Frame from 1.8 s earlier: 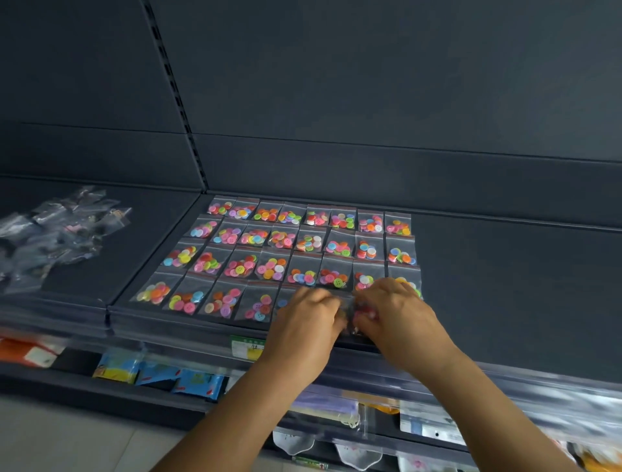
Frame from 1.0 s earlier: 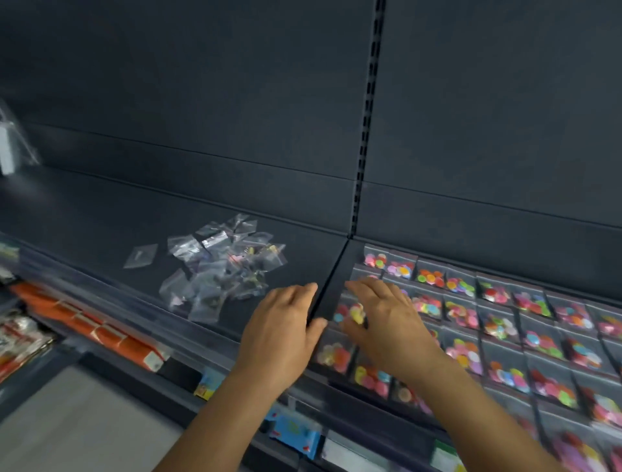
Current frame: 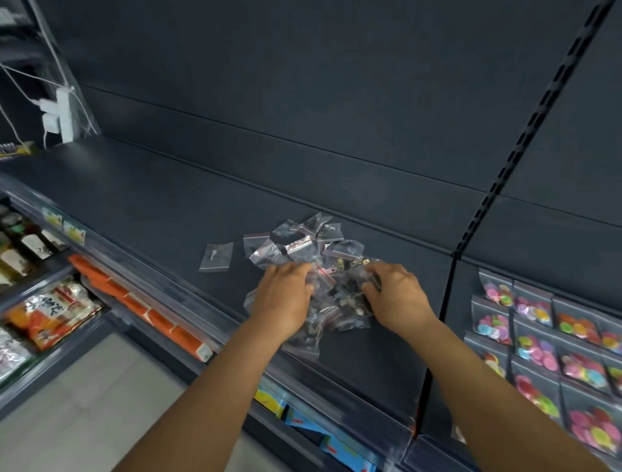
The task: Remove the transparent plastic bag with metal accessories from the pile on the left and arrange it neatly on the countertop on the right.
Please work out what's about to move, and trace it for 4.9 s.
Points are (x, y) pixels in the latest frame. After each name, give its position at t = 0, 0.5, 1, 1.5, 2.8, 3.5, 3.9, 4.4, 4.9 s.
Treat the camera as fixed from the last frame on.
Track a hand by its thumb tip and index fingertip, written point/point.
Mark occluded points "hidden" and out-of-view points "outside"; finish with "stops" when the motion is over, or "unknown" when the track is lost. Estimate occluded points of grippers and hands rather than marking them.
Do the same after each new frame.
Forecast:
clear zip bag of pale gold metal accessories: hidden (312, 280) (349, 265) (512, 322) outside outside outside outside outside
clear zip bag of dark metal accessories: (358, 272) (355, 272) (381, 260) (546, 325) outside outside outside outside outside
left hand: (313, 279)/(312, 261) (309, 280)/(307, 272) (343, 249)/(349, 249) (516, 298)/(529, 292) outside outside outside outside outside
right hand: (367, 282)/(366, 266) (362, 275)/(364, 276) (390, 252)/(389, 254) (547, 310)/(550, 315) outside outside outside outside outside

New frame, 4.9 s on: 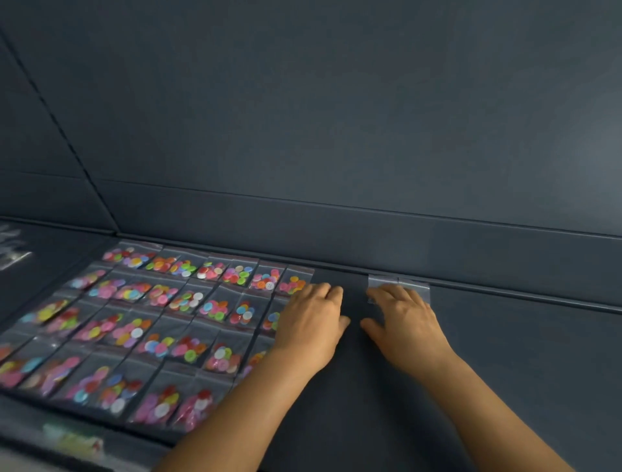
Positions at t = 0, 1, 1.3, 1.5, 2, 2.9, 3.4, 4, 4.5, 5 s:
clear zip bag of pinkish metal clips: hidden hidden hidden hidden hidden outside outside (106, 339) (309, 362) (399, 320)
clear zip bag of dark silver metal accessories: hidden hidden hidden hidden hidden outside outside (115, 342) (334, 376) (424, 318)
left hand: (349, 307)/(341, 275) outside outside outside outside outside outside (131, 342)/(128, 338) (321, 354)/(327, 363) (395, 315)/(402, 323)
right hand: (359, 313)/(365, 281) outside outside outside outside outside outside (164, 319)/(159, 330) (343, 356)/(338, 353) (435, 319)/(419, 328)

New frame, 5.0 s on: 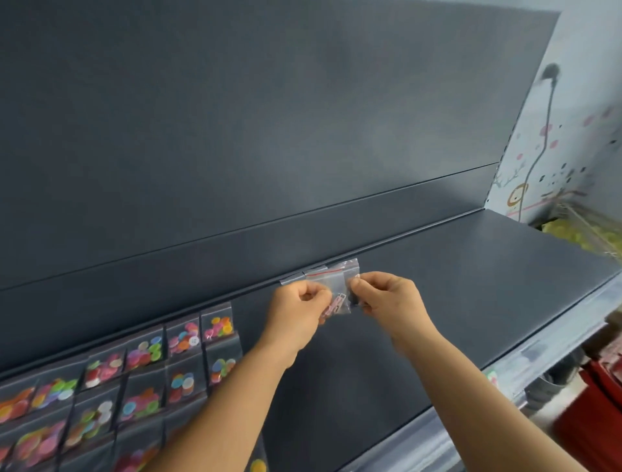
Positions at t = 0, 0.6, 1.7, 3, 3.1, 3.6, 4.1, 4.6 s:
clear zip bag of pinkish metal clips: (332, 294) (354, 263) (344, 266) (342, 272) stops
clear zip bag of dark silver metal accessories: (350, 280) (372, 260) (362, 262) stops
left hand: (325, 294)/(333, 297) (344, 259)/(349, 264) (358, 279)/(350, 267) (263, 361)/(232, 324) (221, 407)/(183, 365) outside unknown
right hand: (352, 280)/(346, 293) (382, 256)/(378, 254) (365, 263)/(357, 264) (275, 355)/(261, 307) (236, 399)/(220, 342) outside unknown

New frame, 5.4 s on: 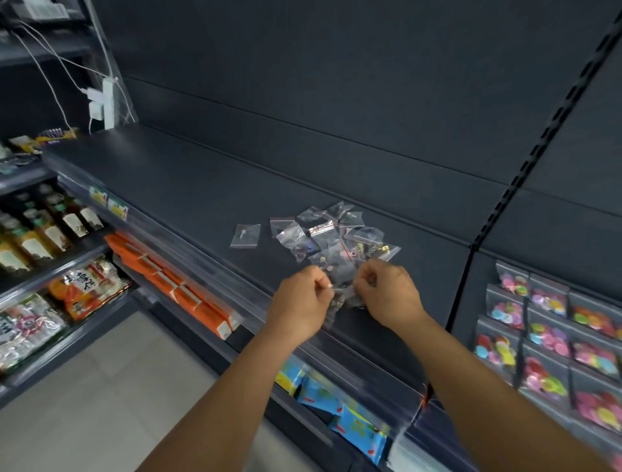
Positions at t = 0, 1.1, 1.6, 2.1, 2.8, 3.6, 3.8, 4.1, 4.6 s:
clear zip bag of bronze metal accessories: (333, 301) (585, 350) outside hidden outside outside outside outside outside
clear zip bag of dark metal accessories: (355, 293) outside outside hidden outside outside outside outside outside
left hand: (330, 285)/(329, 288) (608, 356)/(605, 362) outside unknown
right hand: (359, 278)/(358, 282) outside outside unknown

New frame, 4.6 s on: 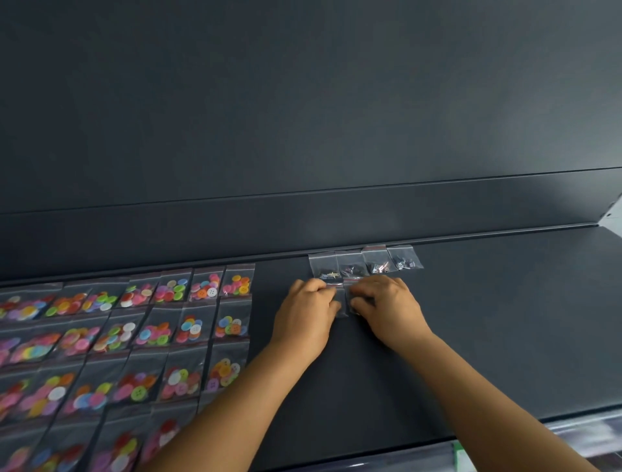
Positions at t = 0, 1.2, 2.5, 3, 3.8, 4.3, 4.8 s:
left hand: (338, 295)/(334, 283) (268, 328)/(246, 283) outside outside outside outside outside
right hand: (356, 297)/(349, 291) (284, 331)/(287, 282) outside outside outside outside outside

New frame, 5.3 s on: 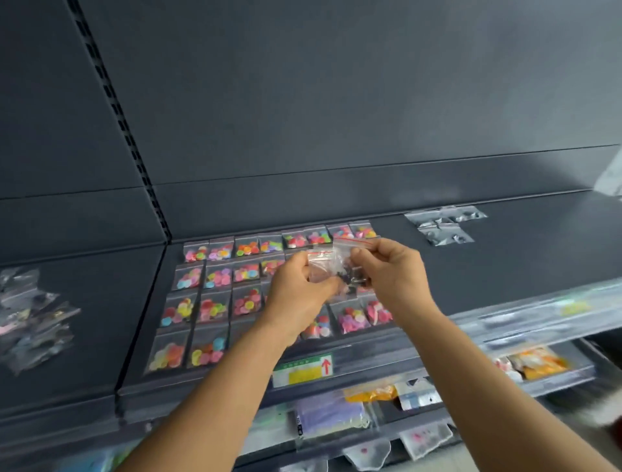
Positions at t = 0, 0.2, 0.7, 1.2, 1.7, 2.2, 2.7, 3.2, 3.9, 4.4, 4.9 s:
clear zip bag of shiny metal accessories: (324, 266) (377, 258) (442, 234) (461, 223) (477, 227) (474, 229) (474, 228) hidden hidden hidden hidden
clear zip bag of black metal accessories: (351, 262) (411, 249) (476, 226) (502, 214) (499, 221) (501, 219) (501, 218) (511, 217) hidden hidden hidden
left hand: (343, 276)/(324, 269) (402, 266)/(383, 256) (442, 228)/(449, 234) (456, 215)/(459, 217) (472, 218)/(469, 213) (484, 231)/(473, 230) (480, 229)/(471, 228) (468, 226)/(449, 203) (281, 340)/(243, 303) (61, 468)/outside (16, 370)/outside
right hand: (353, 250)/(350, 259) (411, 245)/(408, 253) (477, 226)/(473, 234) (508, 211)/(503, 219) (503, 218)/(499, 222) (498, 230)/(493, 234) (495, 227)/(488, 232) (472, 234)/(462, 214) (302, 330)/(286, 285) (100, 440)/(86, 380) (38, 340)/(24, 322)

